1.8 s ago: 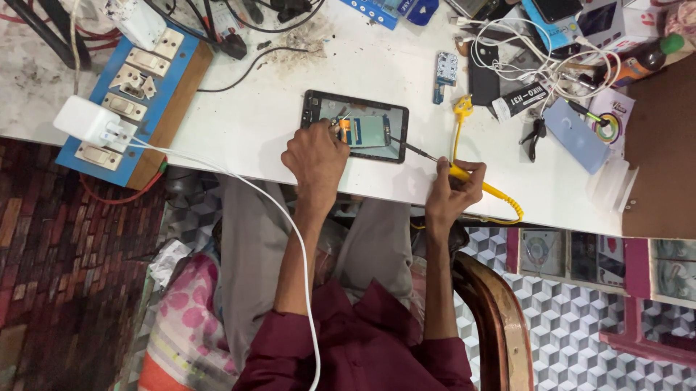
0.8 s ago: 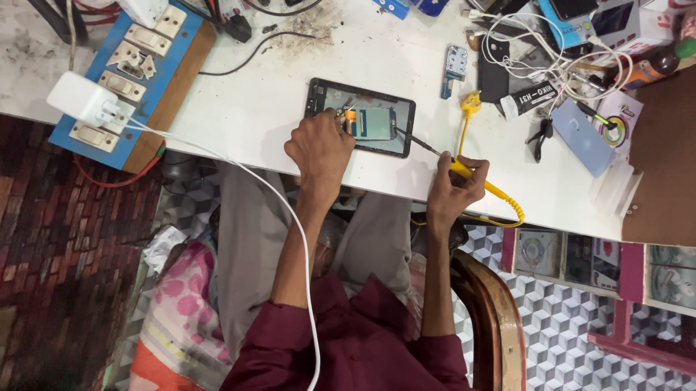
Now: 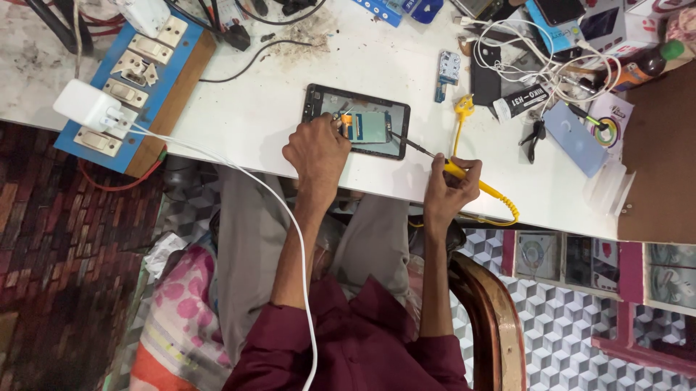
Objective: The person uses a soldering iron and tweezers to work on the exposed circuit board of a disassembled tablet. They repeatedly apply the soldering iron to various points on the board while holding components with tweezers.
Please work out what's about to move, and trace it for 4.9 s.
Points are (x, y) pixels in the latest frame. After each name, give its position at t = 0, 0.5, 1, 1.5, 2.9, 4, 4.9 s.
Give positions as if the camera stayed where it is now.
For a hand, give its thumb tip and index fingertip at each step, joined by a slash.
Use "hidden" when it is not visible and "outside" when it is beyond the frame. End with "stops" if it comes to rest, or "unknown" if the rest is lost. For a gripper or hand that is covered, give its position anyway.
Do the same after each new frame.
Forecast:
yellow soldering iron: (454, 169) (450, 169) (457, 169) (453, 169) (471, 168) (512, 168) (464, 168)
metal tweezers: (340, 112) (341, 110) (342, 110) (341, 111) (394, 187) (362, 139) hidden
green circuit board with orange ribbon: (367, 127) (366, 126) (366, 128) (366, 125) (356, 130) (354, 127) (350, 124)
left hand: (334, 126)/(332, 133) (332, 129)/(331, 131) (338, 134)/(333, 130) (336, 128)/(333, 132) (385, 161)/(399, 158) (366, 137)/(363, 133) (348, 114)/(332, 113)
right hand: (442, 155)/(450, 166) (438, 155)/(447, 168) (445, 156)/(454, 167) (441, 155)/(452, 166) (467, 158)/(474, 163) (509, 162)/(514, 159) (459, 167)/(468, 164)

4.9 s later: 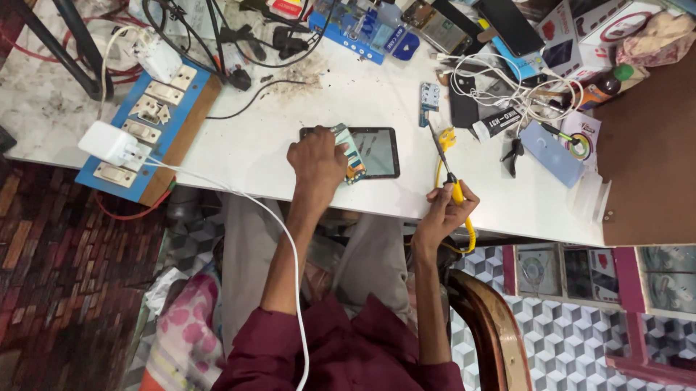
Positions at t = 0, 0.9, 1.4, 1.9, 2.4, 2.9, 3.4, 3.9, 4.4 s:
yellow soldering iron: (455, 187) (426, 169) (429, 165) (427, 173) (433, 175) (431, 176) (429, 172) (424, 173) (415, 175)
metal tweezers: hidden (332, 154) (349, 168) (340, 158) (299, 164) (321, 169) (336, 172) (330, 162) (343, 176)
green circuit board with orange ribbon: (348, 153) (370, 154) (391, 162) (388, 166) (393, 167) (388, 172) (387, 169) (383, 170) (376, 174)
left hand: (346, 145)/(331, 144) (347, 156)/(352, 164) (338, 175)/(342, 174) (332, 171)/(342, 169) (276, 154)/(301, 188) (343, 176)/(319, 192) (325, 180)/(333, 177) (319, 176)/(327, 177) (335, 181)/(330, 198)
right hand: (449, 186)/(458, 183) (408, 166)/(427, 159) (408, 159)/(426, 155) (408, 163)/(427, 164) (414, 165)/(429, 165) (410, 167)/(426, 166) (408, 166)/(424, 165) (404, 166)/(420, 167) (395, 168)/(410, 167)

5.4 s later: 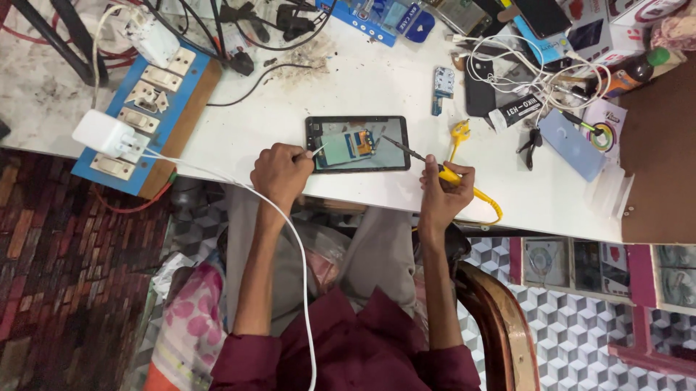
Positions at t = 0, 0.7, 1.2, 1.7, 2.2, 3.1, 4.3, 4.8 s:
metal tweezers: (318, 151) (333, 136) (334, 133) (335, 143) (337, 144) (337, 149) (339, 139) (339, 137)
left hand: (308, 154)/(307, 158) (324, 143)/(320, 153) (331, 150)/(324, 152) (329, 151)/(326, 164) (327, 152)/(319, 154) (325, 156)/(323, 157) (324, 151)/(323, 146) (334, 136)/(326, 154)
right hand: (431, 158)/(445, 168) (424, 160)/(438, 173) (429, 161)/(443, 173) (427, 162)/(440, 175) (431, 165)/(453, 169) (417, 162)/(435, 173) (423, 159)/(437, 169) (423, 158)/(438, 169)

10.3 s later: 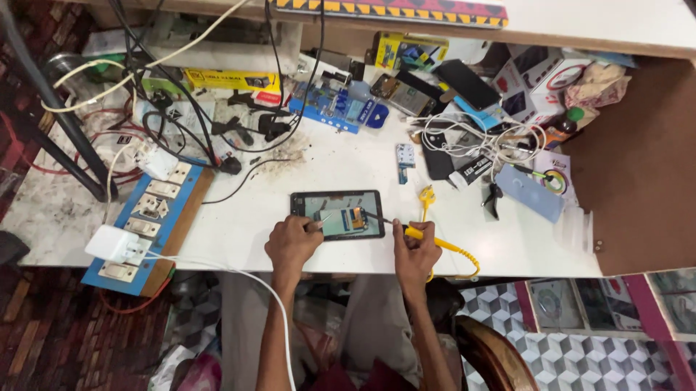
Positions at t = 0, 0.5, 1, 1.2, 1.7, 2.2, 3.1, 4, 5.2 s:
metal tweezers: (324, 220) (323, 220) (320, 221) (320, 223) (322, 224) (320, 213) (326, 213) (330, 207) (330, 208)
left hand: (318, 227)/(314, 229) (318, 229)/(313, 234) (315, 223)/(309, 244) (314, 224)/(314, 241) (313, 225)/(311, 240) (316, 225)/(312, 229) (319, 218)/(317, 221) (324, 217)/(322, 222) (327, 214)/(327, 226)

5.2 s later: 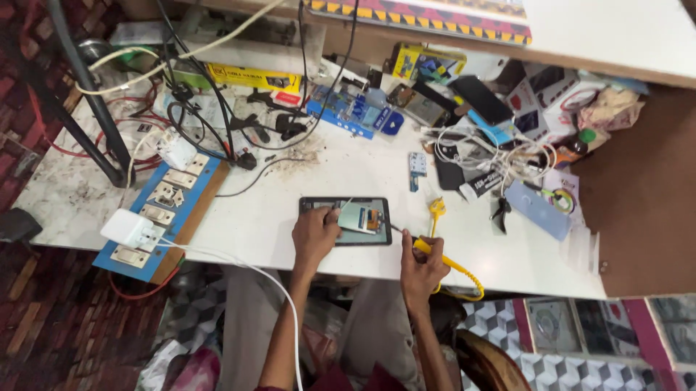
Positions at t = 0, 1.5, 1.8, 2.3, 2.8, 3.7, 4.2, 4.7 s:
yellow soldering iron: (422, 245) (430, 238) (424, 240) (427, 239) (432, 237) (437, 236) (428, 235) (427, 232)
left hand: (339, 211)/(338, 223) (331, 213)/(332, 218) (330, 211)/(332, 214) (329, 211)/(329, 215) (332, 212)/(331, 216) (339, 213)/(337, 209) (333, 206)/(330, 211) (332, 213)/(330, 220)
right hand: (406, 233)/(420, 242) (413, 227)/(426, 234) (406, 230)/(420, 234) (412, 227)/(425, 235) (416, 228)/(427, 235) (419, 227)/(433, 234) (412, 224)/(426, 231) (411, 223)/(423, 229)

